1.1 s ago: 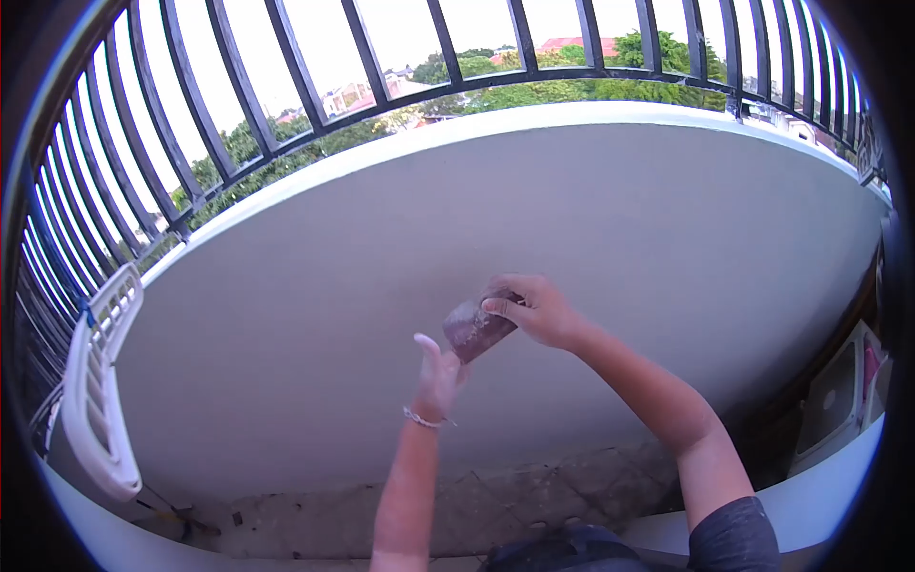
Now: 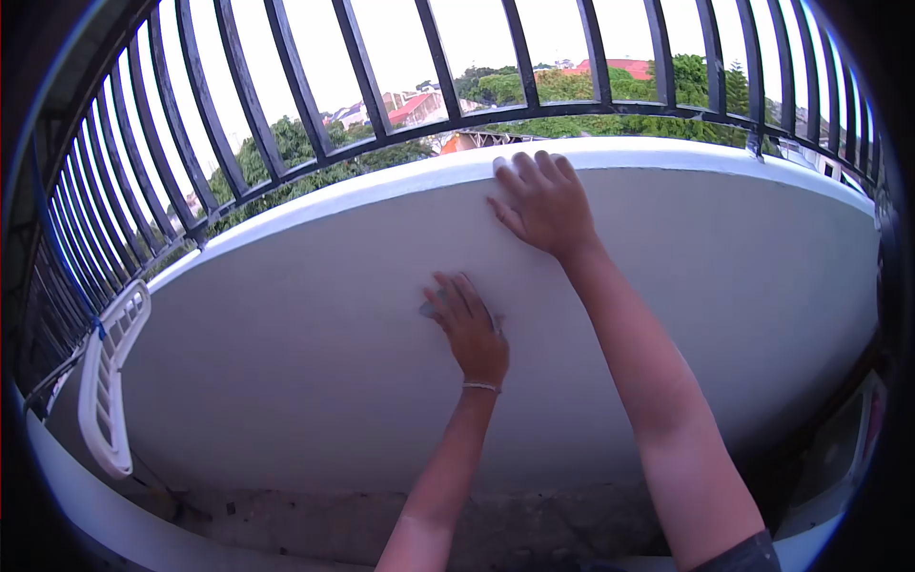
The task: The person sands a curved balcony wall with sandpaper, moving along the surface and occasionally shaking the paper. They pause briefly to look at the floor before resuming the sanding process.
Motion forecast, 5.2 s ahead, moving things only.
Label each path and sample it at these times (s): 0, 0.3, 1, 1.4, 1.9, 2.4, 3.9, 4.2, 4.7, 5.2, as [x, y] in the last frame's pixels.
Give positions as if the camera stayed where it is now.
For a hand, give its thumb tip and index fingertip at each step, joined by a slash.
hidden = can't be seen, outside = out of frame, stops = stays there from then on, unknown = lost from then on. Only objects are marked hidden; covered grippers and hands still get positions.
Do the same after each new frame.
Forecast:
piece of sandpaper: [455, 307] [435, 308] [393, 289] [407, 326] [418, 315] [427, 265] [408, 245] [480, 315] [491, 287] [444, 243]
left hand: [490, 314]/[465, 278] [457, 309]/[418, 287] [405, 275]/[372, 259] [423, 335]/[432, 308] [444, 320]/[441, 293] [453, 267]/[445, 229] [428, 227]/[386, 204] [508, 314]/[515, 284] [512, 294]/[519, 260] [466, 234]/[446, 197]
right hand: [496, 196]/[503, 168] [502, 194]/[512, 171] [505, 191]/[511, 172] [510, 191]/[515, 170] [511, 191]/[515, 170] [513, 195]/[512, 168] [561, 216]/[554, 175] stops

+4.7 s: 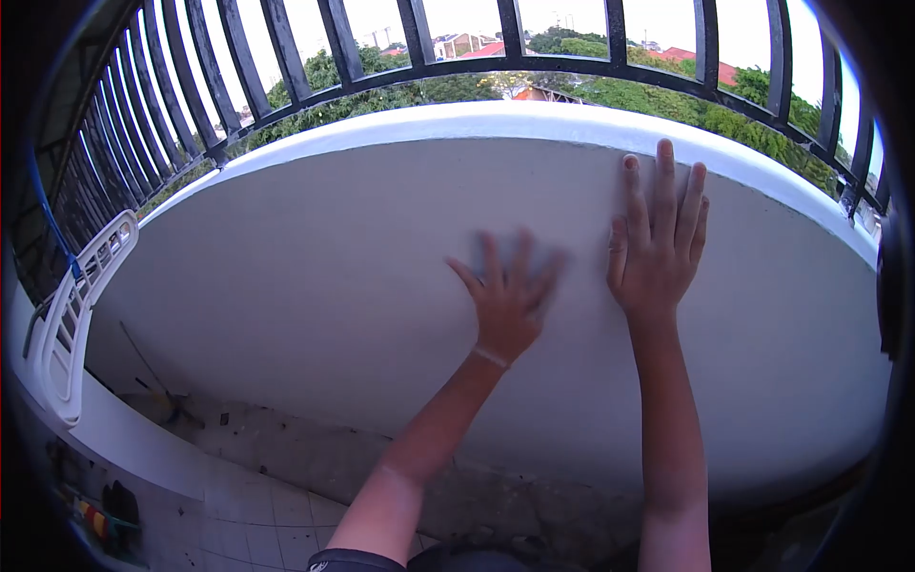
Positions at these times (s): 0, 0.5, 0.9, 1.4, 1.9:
piece of sandpaper: [518, 272] [468, 209] [392, 208] [345, 191] [364, 223]
left hand: [542, 286]/[560, 249] [499, 204]/[481, 152] [420, 212]/[406, 165] [362, 184]/[328, 146] [372, 228]/[376, 187]

